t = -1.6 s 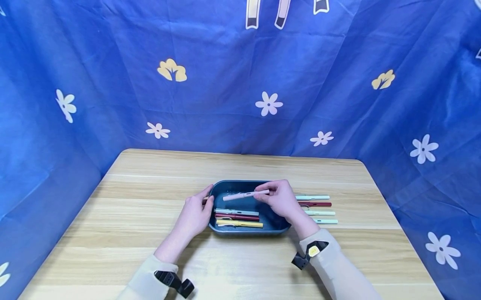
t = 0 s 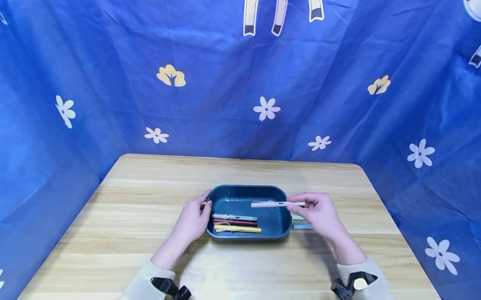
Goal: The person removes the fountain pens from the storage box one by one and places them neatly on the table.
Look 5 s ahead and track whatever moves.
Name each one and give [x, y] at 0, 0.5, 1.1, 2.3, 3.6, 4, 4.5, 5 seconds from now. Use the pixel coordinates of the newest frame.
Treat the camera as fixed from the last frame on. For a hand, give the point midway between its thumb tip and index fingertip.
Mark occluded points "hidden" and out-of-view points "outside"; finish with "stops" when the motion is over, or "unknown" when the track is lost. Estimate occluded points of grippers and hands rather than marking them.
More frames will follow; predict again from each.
pale pink fountain pen: [278, 204] [295, 207] [314, 212] [325, 233] [319, 235] stops
right hand: [276, 204] [294, 209] [313, 215] [323, 235] [315, 237] stops

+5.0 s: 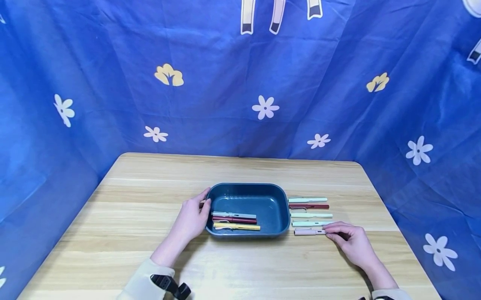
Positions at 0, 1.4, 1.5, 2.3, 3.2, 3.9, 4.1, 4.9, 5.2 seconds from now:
pale pink fountain pen: [317, 232] [307, 233] stops
right hand: [313, 234] [286, 207] [284, 206] [246, 201] [230, 210] [228, 217] [227, 218] [228, 208] [228, 208]

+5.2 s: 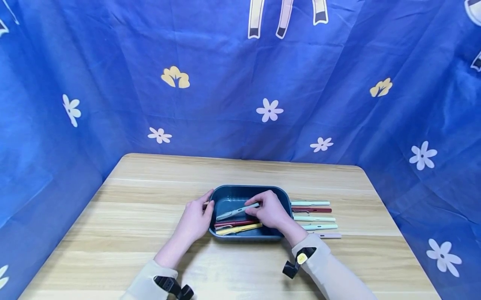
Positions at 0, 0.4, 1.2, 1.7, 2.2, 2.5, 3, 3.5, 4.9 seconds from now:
grey-blue fountain pen: [238, 211] [240, 208] [251, 201] [267, 200] [276, 209] [285, 211] [305, 215] [324, 221] [323, 246]
right hand: [231, 210] [233, 207] [247, 199] [264, 199] [274, 208] [284, 211] [304, 216] [323, 223] [322, 245]

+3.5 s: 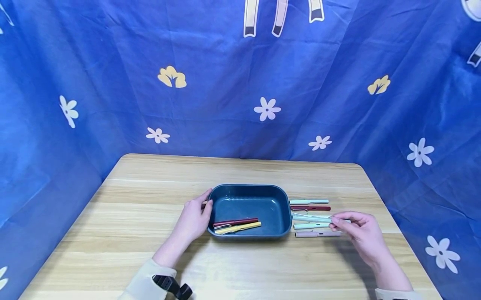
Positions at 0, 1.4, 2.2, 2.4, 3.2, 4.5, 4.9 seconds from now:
grey-blue fountain pen: [322, 219] [321, 244] [320, 244] [319, 243] [319, 245] [311, 245] [311, 245]
right hand: [322, 221] [321, 244] [318, 246] [317, 247] [316, 248] [307, 240] [294, 232]

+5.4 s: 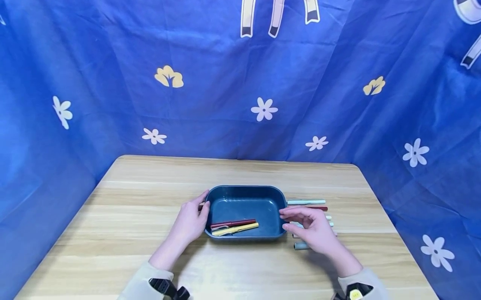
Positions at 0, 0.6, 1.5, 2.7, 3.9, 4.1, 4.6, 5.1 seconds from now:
dark red fountain pen: [233, 223] [233, 223] [233, 223] [232, 224] [233, 214] [235, 212] [240, 209] [244, 208]
right hand: [271, 222] [254, 214] [236, 209] [224, 223] [225, 214] [226, 212] [233, 209] [238, 207]

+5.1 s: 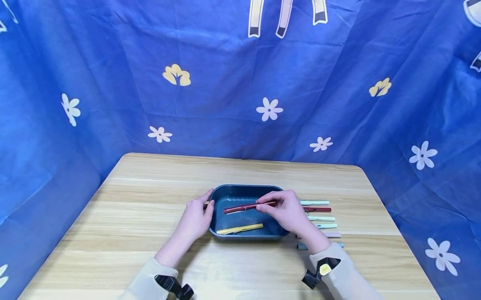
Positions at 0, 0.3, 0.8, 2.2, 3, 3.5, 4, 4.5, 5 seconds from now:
dark red fountain pen: [249, 207] [254, 206] [261, 208] [315, 235] [327, 250] [327, 256] stops
right hand: [243, 206] [248, 207] [257, 209] [314, 240] [326, 254] [323, 259] stops

